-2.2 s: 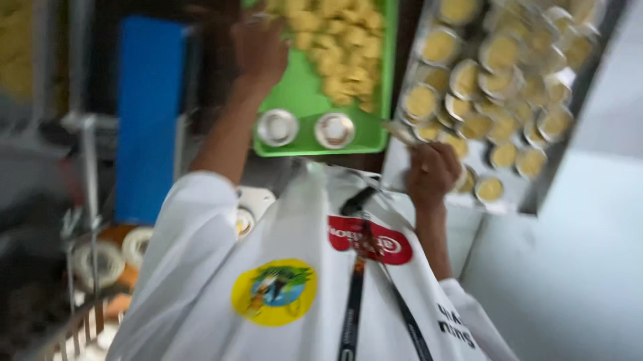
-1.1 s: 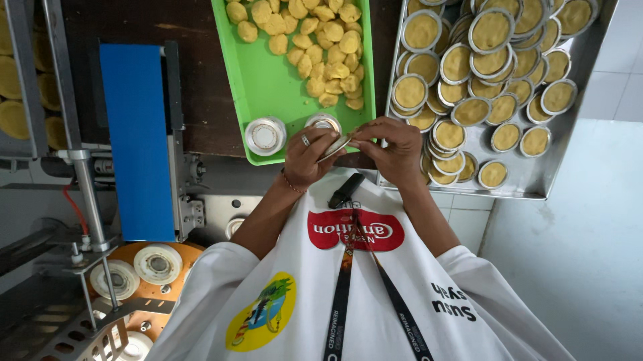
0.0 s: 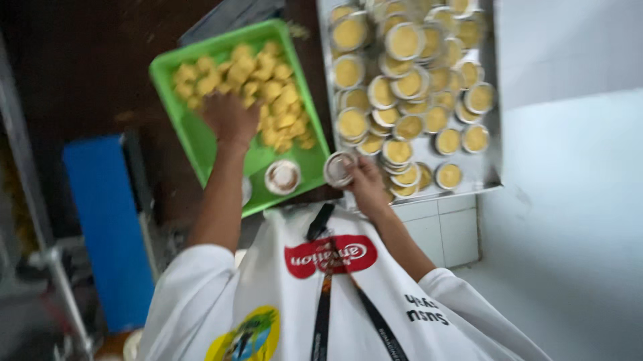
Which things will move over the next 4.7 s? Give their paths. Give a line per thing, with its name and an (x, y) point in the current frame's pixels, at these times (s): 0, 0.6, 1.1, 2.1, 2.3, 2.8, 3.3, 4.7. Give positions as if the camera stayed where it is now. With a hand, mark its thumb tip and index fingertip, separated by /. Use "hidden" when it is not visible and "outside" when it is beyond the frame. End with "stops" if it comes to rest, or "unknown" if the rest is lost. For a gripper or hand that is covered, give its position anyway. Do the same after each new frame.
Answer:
round metal tart tin: (341, 168) (344, 166) (319, 174) (331, 185) (331, 176) (323, 174) (322, 184) (375, 103)
yellow dough ball: hidden (238, 109) (318, 179) (333, 187) (334, 179) (325, 175) (323, 186) (375, 103)
left hand: (260, 100)/(238, 99) (241, 110)/(218, 101) (327, 186)/(296, 161) (312, 168)/(330, 178) (316, 164)/(327, 181) (311, 159)/(312, 165) (311, 172)/(320, 174) (267, 158)/(263, 145)
right hand: (346, 161)/(345, 158) (346, 158)/(345, 153) (317, 169)/(313, 157) (337, 168)/(323, 163) (334, 163)/(328, 149) (324, 176)/(326, 152) (322, 175)/(314, 161) (361, 175)/(356, 190)

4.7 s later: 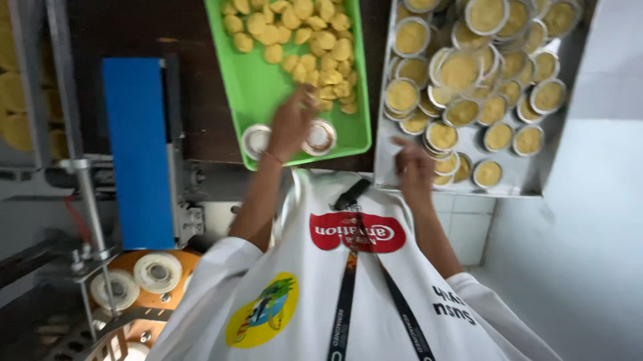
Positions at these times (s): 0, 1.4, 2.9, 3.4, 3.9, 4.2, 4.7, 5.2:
round metal tart tin: (318, 137) (318, 137) (269, 168) (305, 171) (341, 162) (338, 164) (345, 172) (478, 129)
yellow dough ball: hidden (310, 99) (287, 157) (318, 166) (345, 161) (344, 161) (347, 170) (478, 129)
left hand: (315, 107)/(314, 91) (310, 103)/(299, 76) (235, 171)/(257, 182) (286, 175)/(299, 166) (326, 153)/(340, 160) (304, 165)/(327, 182) (315, 177)/(318, 177) (283, 69)/(299, 45)
right hand: (409, 148)/(399, 163) (420, 151)/(424, 141) (267, 170)/(248, 148) (282, 174)/(273, 166) (335, 150)/(320, 146) (320, 162)/(312, 155) (343, 169)/(354, 171) (395, 170)/(395, 163)

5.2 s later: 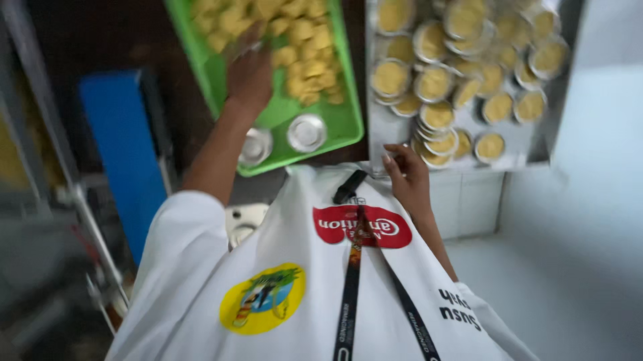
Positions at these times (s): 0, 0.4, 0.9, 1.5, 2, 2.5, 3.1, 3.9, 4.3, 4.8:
round metal tart tin: (306, 132) (306, 132) (332, 143) (356, 139) (357, 124) (354, 147) (376, 142) (350, 136) (323, 153) (318, 148)
yellow dough ball: hidden (271, 69) (327, 144) (369, 143) (371, 128) (368, 153) (393, 145) (353, 138) (323, 152) (318, 148)
left hand: (258, 64)/(271, 37) (273, 79)/(264, 67) (340, 151)/(332, 132) (360, 129)/(361, 134) (349, 108)/(360, 120) (358, 127)/(348, 137) (356, 134)/(354, 136) (343, 124)/(355, 126) (313, 138)/(324, 150) (326, 152)/(319, 142)
right hand: (386, 157)/(385, 149) (404, 144)/(408, 132) (342, 140)/(337, 141) (385, 136)/(372, 110) (368, 133)/(379, 103) (371, 126)/(356, 120) (403, 125)/(387, 117) (366, 124)/(353, 119) (333, 142)/(317, 140) (344, 140)/(345, 128)

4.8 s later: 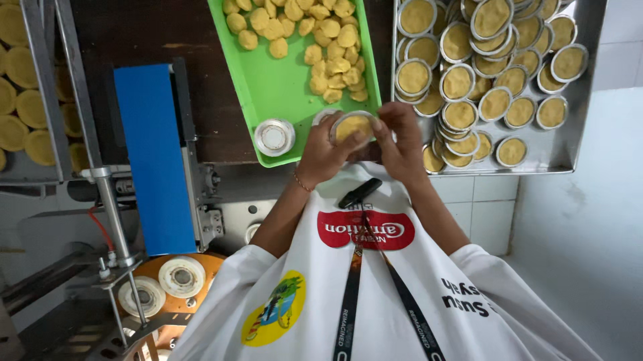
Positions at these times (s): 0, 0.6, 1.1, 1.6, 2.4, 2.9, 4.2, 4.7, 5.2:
round metal tart tin: (353, 130) (362, 136) (493, 79) stops
round metal tart tin: (325, 120) (325, 120) (281, 86) (337, 85) (374, 108) (448, 117) (391, 142) (407, 124) (385, 130)
yellow dough ball: (353, 130) (364, 138) (496, 80) stops
yellow dough ball: hidden hidden hidden hidden (358, 137) (432, 138) (393, 143) (416, 121) (386, 127)
left hand: (363, 130)/(354, 125) (365, 124)/(364, 129) (258, 107)/(284, 102) (324, 100)/(335, 86) (337, 133)/(357, 141) (433, 126)/(419, 145) (387, 131)/(390, 147) (398, 104)/(407, 130) (382, 115)/(385, 138)
right hand: (380, 121)/(383, 109) (376, 135)/(385, 139) (356, 72)/(357, 55) (469, 62)/(474, 58) (361, 131)/(359, 109) (455, 128)/(451, 110) (403, 136)/(399, 116) (405, 120)/(409, 92) (403, 117)/(385, 112)

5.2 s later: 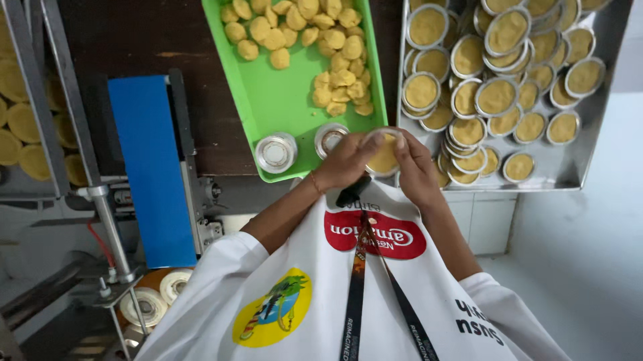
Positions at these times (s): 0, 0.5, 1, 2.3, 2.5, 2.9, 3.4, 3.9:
round metal tart tin: (382, 152) (373, 148) (491, 105) stops
round metal tart tin: (331, 140) (331, 140) (331, 140) (380, 146) (383, 131) (369, 139) (369, 124) (370, 138)
yellow dough ball: (382, 153) (373, 149) (491, 105) stops
yellow dough ball: (279, 58) (279, 58) (280, 56) (381, 142) (384, 127) (369, 139) (372, 123) (370, 138)
left hand: (379, 134)/(382, 157) (381, 130)/(376, 153) (295, 79)/(290, 57) (376, 138)/(364, 166) (375, 128)/(381, 151) (357, 129)/(362, 148) (358, 120)/(371, 137) (364, 120)/(371, 144)
right hand: (402, 137)/(382, 130) (402, 135)/(393, 137) (435, 139)/(430, 140) (386, 135)/(382, 145) (389, 133)/(399, 107) (386, 129)/(379, 104) (376, 128)/(397, 87) (378, 130)/(375, 105)

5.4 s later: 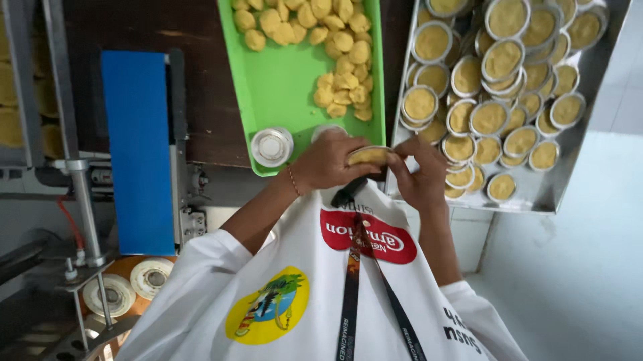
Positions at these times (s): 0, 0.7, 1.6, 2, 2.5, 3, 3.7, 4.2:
round metal tart tin: (369, 157) (496, 76) stops
round metal tart tin: (329, 136) (329, 136) (362, 153) (372, 148) (372, 140) (367, 137) (375, 143) (374, 149)
yellow dough ball: (369, 156) (496, 76) stops
yellow dough ball: hidden hidden (363, 153) (370, 146) (374, 140) (367, 137) (375, 144) (374, 150)
left hand: (379, 170)/(372, 154) (255, 44)/(258, 41) (364, 160)/(361, 156) (374, 145)/(367, 161) (367, 126)/(370, 155) (366, 121)/(360, 153) (384, 127)/(374, 157) (366, 128)/(363, 156)
right hand: (387, 154)/(393, 154) (417, 150)/(417, 141) (376, 152)/(368, 147) (386, 137)/(374, 143) (380, 136)/(387, 111) (381, 126)/(380, 104) (393, 130)/(380, 120) (393, 137)/(377, 121)

